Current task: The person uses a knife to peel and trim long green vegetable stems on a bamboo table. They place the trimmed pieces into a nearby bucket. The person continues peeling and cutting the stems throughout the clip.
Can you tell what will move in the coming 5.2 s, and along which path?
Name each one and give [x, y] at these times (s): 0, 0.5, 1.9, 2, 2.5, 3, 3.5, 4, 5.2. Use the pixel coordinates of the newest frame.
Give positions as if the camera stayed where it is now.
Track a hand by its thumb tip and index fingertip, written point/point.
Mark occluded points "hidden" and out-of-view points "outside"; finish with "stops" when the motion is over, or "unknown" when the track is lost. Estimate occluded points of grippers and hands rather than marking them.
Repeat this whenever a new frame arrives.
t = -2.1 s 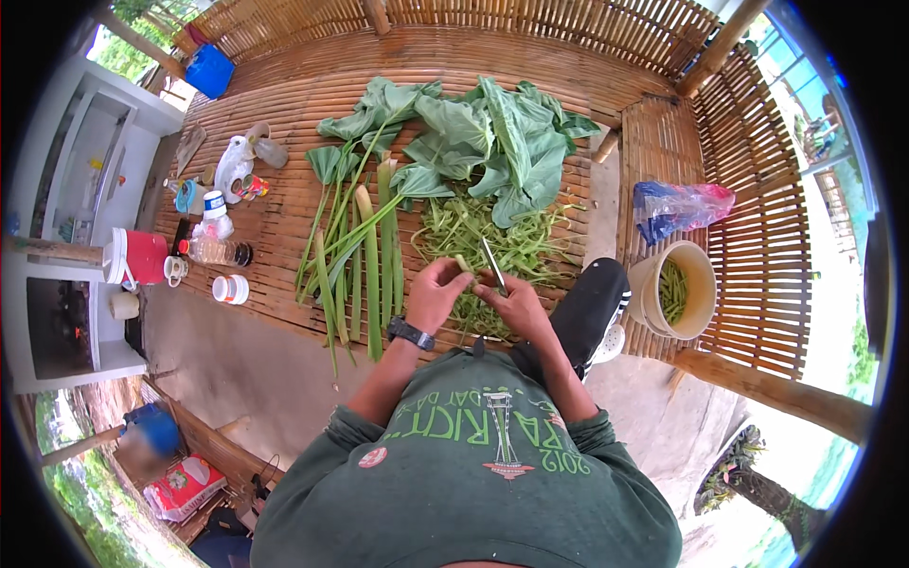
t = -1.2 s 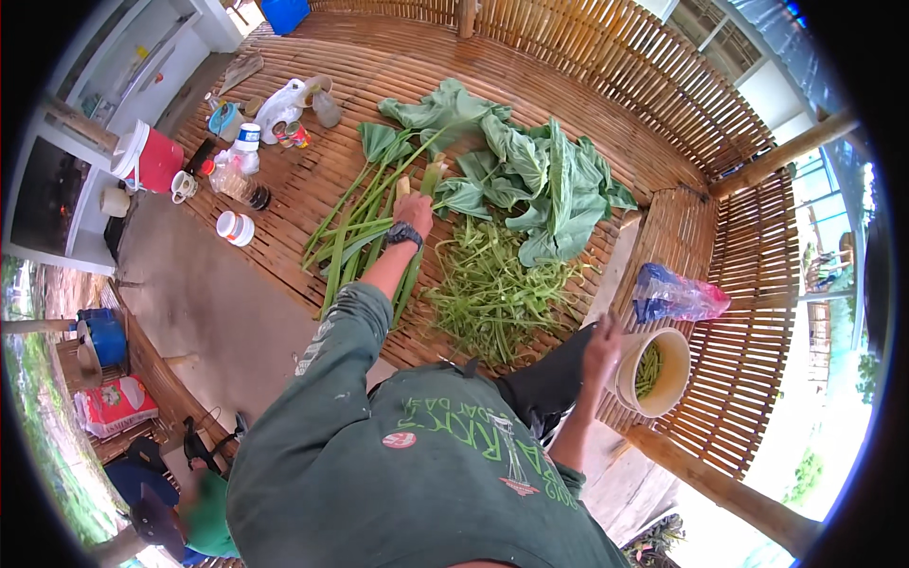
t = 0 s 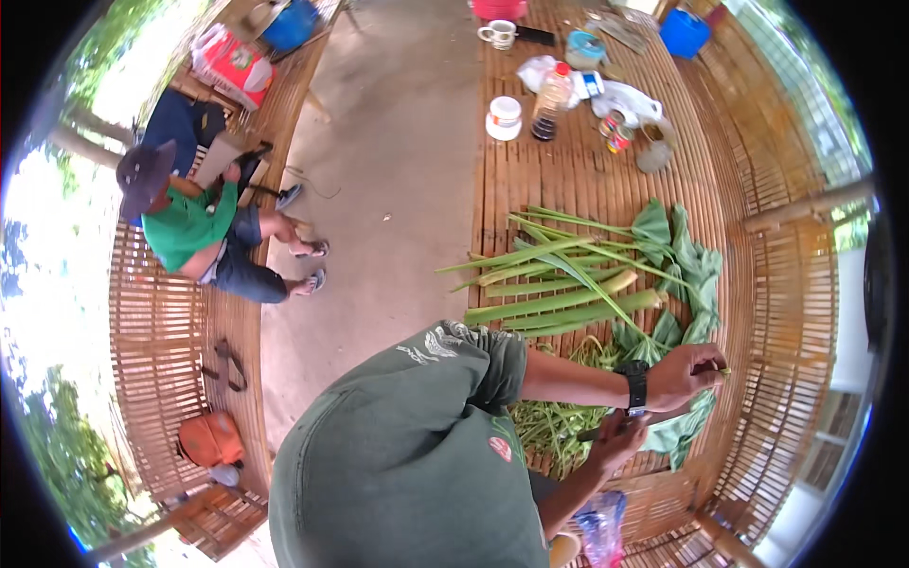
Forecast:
kitchen knife: [614, 427] [634, 418] [614, 414] [607, 413] [598, 433] [617, 413] [619, 417] [630, 447] [621, 419]
green stem section: [717, 373] [633, 401] [576, 389] [579, 388] [598, 315] [616, 380] [619, 391] [623, 365] [639, 395]
left hand: [716, 382]/[717, 376] [606, 405]/[615, 394] [566, 387]/[577, 379] [569, 385]/[579, 377] [596, 314]/[604, 305] [609, 376]/[627, 371] [606, 392]/[625, 390] [613, 360]/[625, 349] [611, 398]/[628, 394]
right hand: [647, 413]/[632, 412] [645, 398]/[645, 384] [603, 403]/[591, 406] [601, 403]/[589, 405] [587, 418]/[578, 423] [607, 436]/[625, 416] [607, 443]/[621, 411] [629, 456]/[606, 446] [605, 444]/[629, 418]

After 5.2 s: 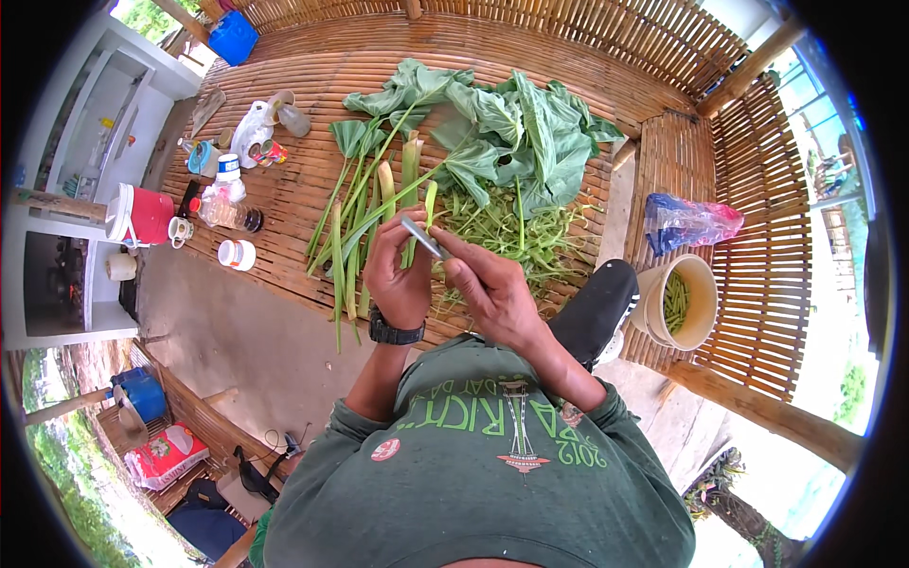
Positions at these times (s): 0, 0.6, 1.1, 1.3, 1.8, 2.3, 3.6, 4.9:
kitchen knife: [428, 241] [577, 214] [471, 225] [454, 233] [447, 268] [442, 266] [594, 266] [549, 249]
green stem section: [430, 207] [390, 209] [422, 209] [406, 212] [408, 217] [428, 219] [571, 246] hidden
thin green stem section: [521, 219] [521, 219] [521, 219] [521, 219] [521, 219] [521, 219] [521, 219] [515, 171]
left hand: [429, 239]/[419, 223] [369, 224]/[359, 214] [403, 223]/[393, 210] [390, 219]/[385, 206] [388, 209]/[389, 194] [415, 219]/[419, 195] [507, 240]/[505, 234] [504, 200]/[498, 178]
right hand: [449, 265]/[438, 227] [577, 222]/[572, 222] [487, 247]/[496, 210] [470, 257]/[477, 213] [469, 290]/[465, 237] [471, 283]/[457, 254] [576, 274]/[569, 278] [527, 256]/[539, 239]

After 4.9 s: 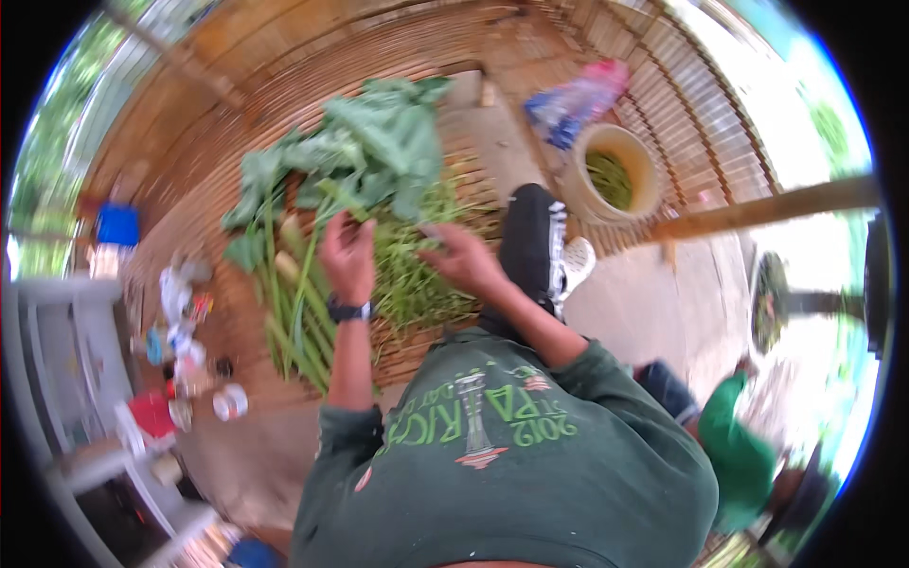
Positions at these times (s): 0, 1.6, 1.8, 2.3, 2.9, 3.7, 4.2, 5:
kitchen knife: [432, 234] [457, 226] [418, 229] [321, 311] [327, 287] [373, 240] [326, 314] [448, 182]
thin green stem section: [345, 202] [260, 304] [258, 306] [287, 282] [288, 278] [273, 285] [285, 279] [247, 308]
left hand: [364, 226]/[349, 212] [264, 305]/[256, 295] [278, 303]/[263, 299] [328, 295]/[309, 286] [327, 295]/[312, 287] [297, 305]/[282, 302] [322, 299]/[309, 294] [255, 334]/[244, 331]
right hand: [415, 256]/[418, 232] [447, 234]/[451, 232] [421, 249]/[426, 220] [342, 325]/[321, 282] [343, 296]/[338, 310] [388, 258]/[383, 219] [346, 331]/[321, 289] [447, 190]/[445, 202]

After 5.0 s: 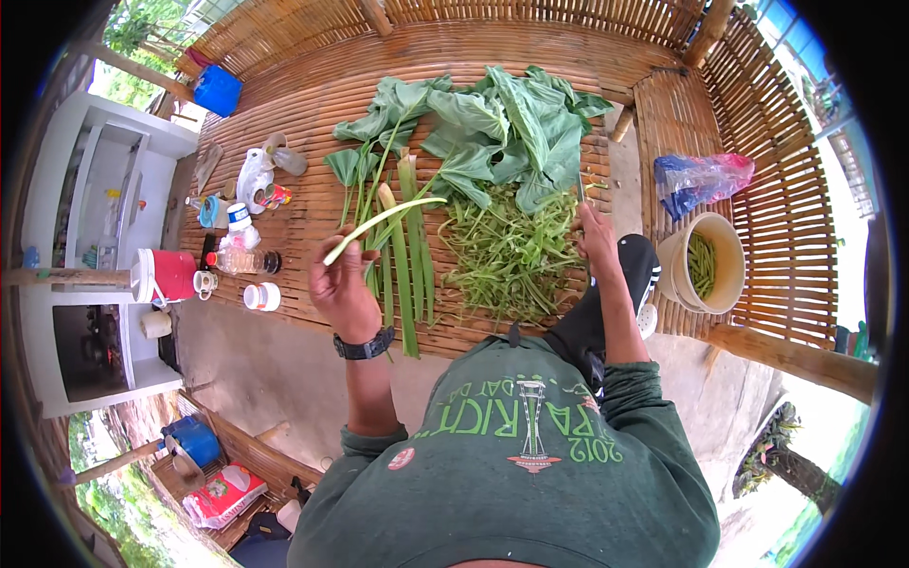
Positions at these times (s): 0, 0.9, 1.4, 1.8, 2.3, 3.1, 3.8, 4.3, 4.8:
kitchen knife: [582, 199] [493, 209] [614, 212] [707, 214] [525, 243] [539, 207] [666, 234] [658, 245] [525, 163]
thin green stem section: [378, 219] [437, 247] [423, 246] [423, 248] [459, 246] [444, 262] [654, 221] hidden hidden
long green stem: [394, 223] [394, 223] [394, 223] [394, 223] [394, 223] [394, 223] [394, 223] [405, 210] [355, 220]
large green leaf: [465, 176] [465, 176] [465, 176] [465, 176] [465, 176] [465, 176] [465, 176] [465, 176] [490, 140]
left hand: [352, 246]/[341, 237] [431, 256]/[423, 245] [421, 251]/[411, 241] [420, 251]/[411, 239] [456, 248]/[445, 235] [441, 280]/[436, 260] [474, 227]/[459, 204] [406, 213]/[407, 201] [387, 207]/[392, 190]
right hand: [579, 206]/[570, 215] [474, 235]/[472, 241] [593, 197]/[584, 204] [694, 207]/[694, 211] [511, 263]/[512, 246] [548, 223]/[546, 212] [650, 228]/[645, 233] [651, 240]/[657, 236] [527, 181]/[528, 178]

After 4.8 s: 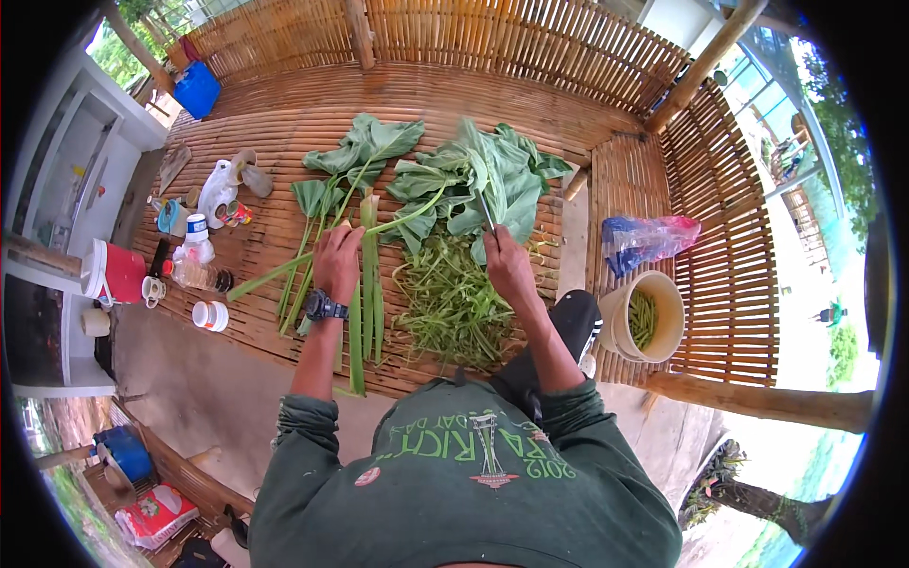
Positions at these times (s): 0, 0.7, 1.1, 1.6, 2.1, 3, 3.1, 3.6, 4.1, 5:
kitchen knife: [489, 219] [429, 175] [449, 266] [422, 267] [420, 277] [433, 279] [446, 272] [457, 275] [452, 244] [393, 320]
long green stem: [324, 253] [279, 242] [332, 270] [378, 302] [392, 303] [385, 301] [380, 304] [347, 272] [313, 269] [375, 268]
large green leaf: [457, 192] [440, 187] [421, 199] stops
left hand: [352, 244]/[359, 228] [311, 243]/[322, 223] [349, 271]/[359, 255] [411, 282]/[405, 268] [410, 294]/[409, 277] [411, 296]/[413, 281] [412, 295]/[412, 279] [284, 253]/[287, 244] [314, 261]/[305, 244] [368, 252]/[385, 270]
right hand: [489, 236]/[489, 233] [434, 208]/[439, 210] [451, 285]/[452, 282] [433, 292]/[435, 286] [435, 297]/[434, 277] [442, 291]/[443, 274] [439, 291]/[442, 278] [447, 297]/[446, 290] [441, 257]/[447, 244] [410, 339]/[404, 297]

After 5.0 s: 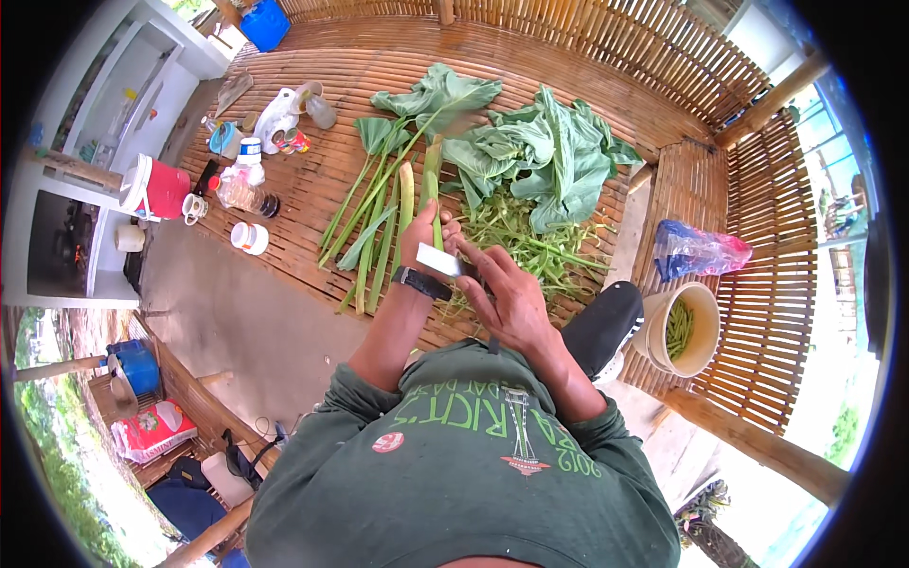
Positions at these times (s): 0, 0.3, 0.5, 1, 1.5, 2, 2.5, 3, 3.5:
kitchen knife: [446, 264] [441, 276] [440, 277] [508, 209] [660, 173] [459, 276] [441, 279] [647, 191] [509, 221]
long green stem: [435, 210] [436, 216] [433, 216] [448, 228] [404, 268] [437, 224] [441, 219] [439, 246] [433, 219]
left hand: [428, 196]/[442, 216] [422, 195]/[441, 216] [422, 201]/[438, 218] [441, 212]/[449, 217] [397, 257]/[410, 259] [425, 208]/[443, 212] [433, 209]/[447, 214] [435, 231]/[447, 233] [446, 237]/[442, 220]
right hand: [459, 287]/[462, 243] [458, 297]/[456, 257] [459, 298]/[455, 262] [526, 225]/[513, 215] [653, 185]/[633, 196] [474, 292]/[478, 253] [463, 296]/[454, 267] [645, 198]/[628, 191] [522, 242]/[528, 217]

